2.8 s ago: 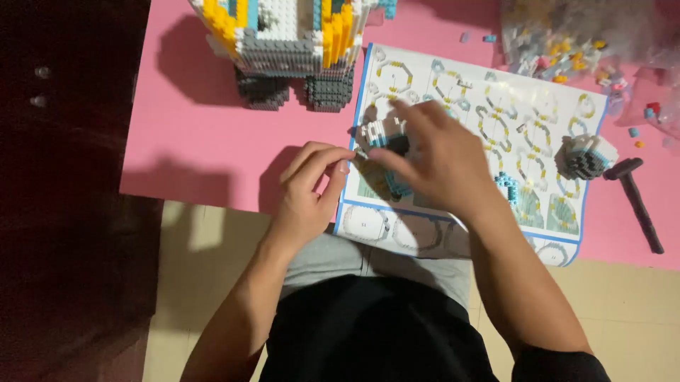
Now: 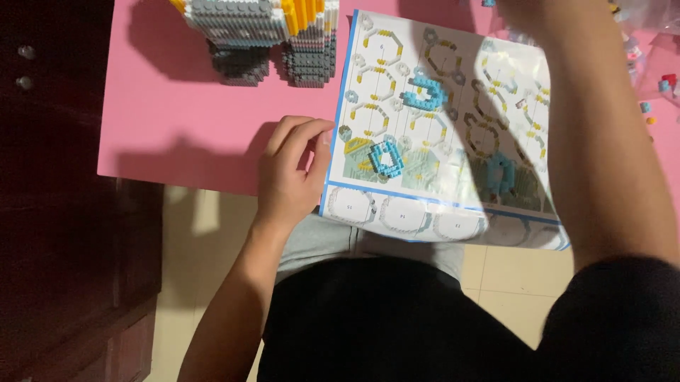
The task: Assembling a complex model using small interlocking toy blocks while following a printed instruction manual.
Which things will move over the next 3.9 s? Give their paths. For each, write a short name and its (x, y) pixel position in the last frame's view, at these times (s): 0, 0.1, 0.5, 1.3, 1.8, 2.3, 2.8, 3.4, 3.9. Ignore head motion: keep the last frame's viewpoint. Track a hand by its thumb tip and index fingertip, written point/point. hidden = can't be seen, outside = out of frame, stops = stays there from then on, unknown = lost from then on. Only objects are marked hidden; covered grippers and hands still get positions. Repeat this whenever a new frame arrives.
light blue block ring: (386, 158) (386, 158) (386, 158) (464, 116) (523, 116) (477, 117) stops
light blue U-shaped block piece: (425, 92) (425, 92) (462, 94) (453, 122) (453, 122) (453, 122) (447, 121) (546, 49) (509, 67)
tiny light blue brick: hidden hidden (327, 132) hidden hidden (325, 142) (371, 107) hidden hidden
left hand: (325, 135)/(333, 126) (328, 136)/(337, 128) (327, 137)/(335, 126) (331, 134)/(339, 122) (323, 136)/(332, 123) (332, 150)/(336, 140) (370, 120)/(376, 103) (431, 3)/(426, 22) (451, 40)/(453, 30)

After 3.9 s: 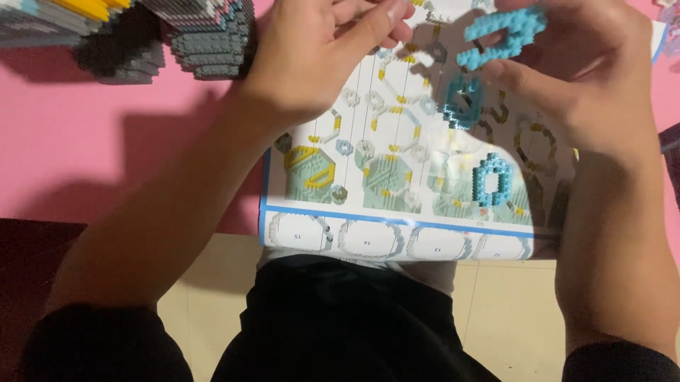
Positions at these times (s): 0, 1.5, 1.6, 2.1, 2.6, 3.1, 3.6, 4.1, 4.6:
light blue U-shaped block piece: (504, 36) (452, 46) (460, 39) outside outside outside (512, 7) (512, 4) (533, 7)
tiny light blue brick: hidden (418, 38) (415, 22) hidden hidden hidden (211, 156) (207, 147) (202, 137)
left hand: (402, 10)/outside (406, 48)/(426, 25) (398, 30)/(423, 1) outside outside (340, 41)/(332, 71) (233, 152)/(206, 155) (215, 147)/(207, 149) (201, 146)/(200, 128)
right hand: (481, 68)/(504, 11) (456, 67)/(490, 14) (465, 60)/(506, 6) (571, 9)/outside outside/(583, 30) outside/(559, 28) outside/(537, 49) (523, 4)/(529, 31) (536, 8)/outside

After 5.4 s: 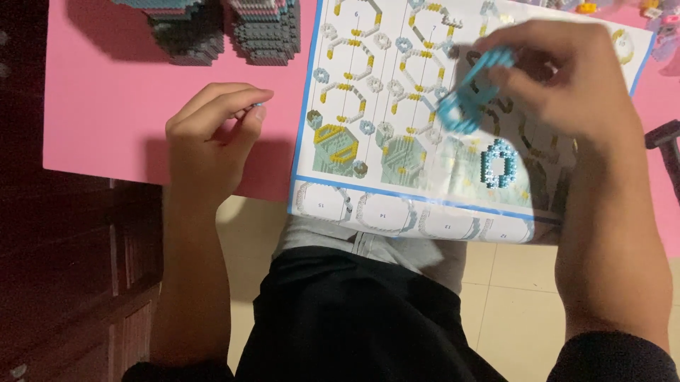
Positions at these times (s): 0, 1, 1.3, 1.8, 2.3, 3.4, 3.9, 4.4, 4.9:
light blue block ring: (458, 115) (458, 115) (439, 145) (380, 35) (362, 69) (364, 85) (383, 48) (395, 53) (375, 53)
light blue U-shaped block piece: (487, 74) (536, 3) (540, 2) outside (548, 3) (531, 9) stops
tiny light blue brick: (258, 105) (328, 87) (339, 71) (361, 37) outside (392, 138) stops
left hand: (254, 107)/(268, 99) (337, 98)/(344, 84) (435, 137)/(455, 134) (381, 23)/(401, 14) outside (350, 93)/(359, 69) (356, 53)/(373, 52) (366, 69)/(404, 39) (374, 83)/(404, 46)
right hand: (498, 70)/(479, 53) outside outside/(579, 7) outside outside outside outside outside outside

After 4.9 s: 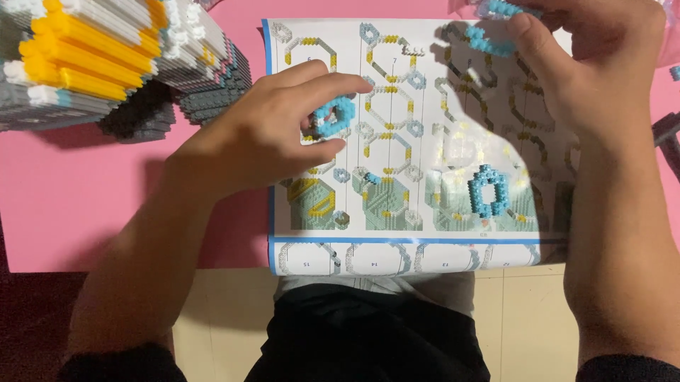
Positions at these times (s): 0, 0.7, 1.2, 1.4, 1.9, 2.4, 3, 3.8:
light blue block ring: (333, 117) (338, 123) (355, 124) (341, 138) hidden hidden outside outside
light blue U-shaped block piece: (496, 27) (496, 31) (488, 43) (477, 41) (287, 244) (292, 233) stops
left hand: (340, 140)/(366, 92) (334, 117)/(368, 98) (362, 124)/(402, 79) (373, 128)/(396, 104) unknown
right hand: (515, 11)/(515, 14) (513, 16)/outside (506, 32)/(502, 16) (494, 29)/(484, 21) (310, 248)/(297, 228) (302, 234)/(290, 215) stops

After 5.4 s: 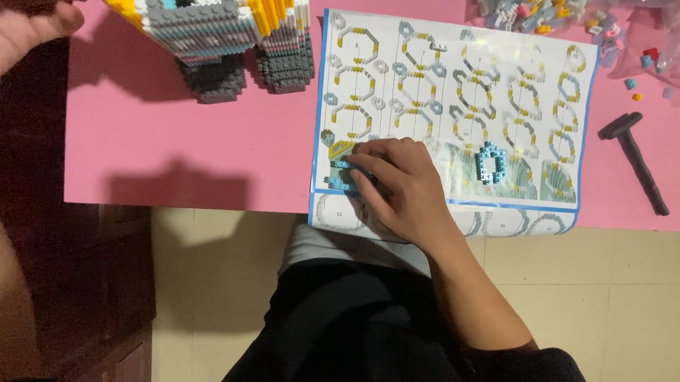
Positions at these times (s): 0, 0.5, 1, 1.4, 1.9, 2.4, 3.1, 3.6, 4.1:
light blue U-shaped block piece: (342, 175) (343, 178) (352, 174) (363, 167) stops
right hand: (351, 173)/(346, 159) (335, 193)/(336, 161) (355, 182)/(358, 162) (239, 99)/(224, 27) (140, 41)/outside (143, 30)/outside (130, 24)/outside (129, 25)/outside (110, 15)/outside

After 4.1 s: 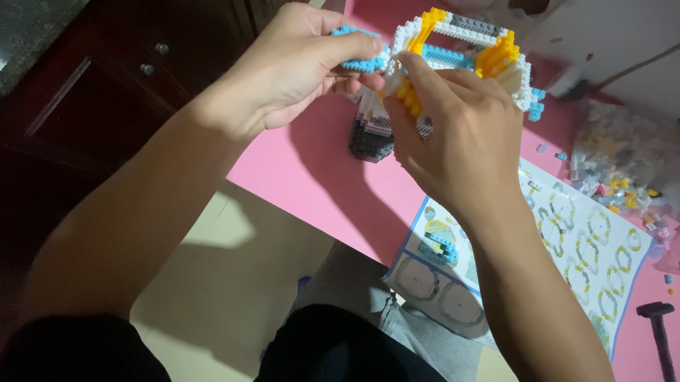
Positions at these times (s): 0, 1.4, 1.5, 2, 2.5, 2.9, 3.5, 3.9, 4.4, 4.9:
light blue block ring: (357, 50) (358, 53) (360, 52) (388, 50) (415, 47) (437, 45) (449, 70) (421, 74) (404, 77) (402, 77)
large white, yellow and grey block model: (452, 76) (452, 76) (452, 76) (436, 112) (400, 104) (440, 168) (449, 185) (428, 188) (421, 186) (418, 187)
left hand: (383, 47)/(390, 51) (368, 2)/(379, 59) outside/(375, 57) (378, 63)/(391, 83) (401, 28)/(395, 43) (460, 87)/(432, 121) (450, 116)/(403, 148) (461, 134)/(462, 134) (456, 140)/(403, 174) (456, 139)/(410, 175)
right hand: (395, 86)/(402, 61) (391, 103)/(410, 63) (415, 108)/(433, 73) (573, 131)/(551, 122) (402, 179)/(468, 136) (416, 213)/(412, 217) (406, 222)/(407, 226) (403, 211)/(405, 217) (402, 214)/(405, 219) (396, 216)/(402, 220)

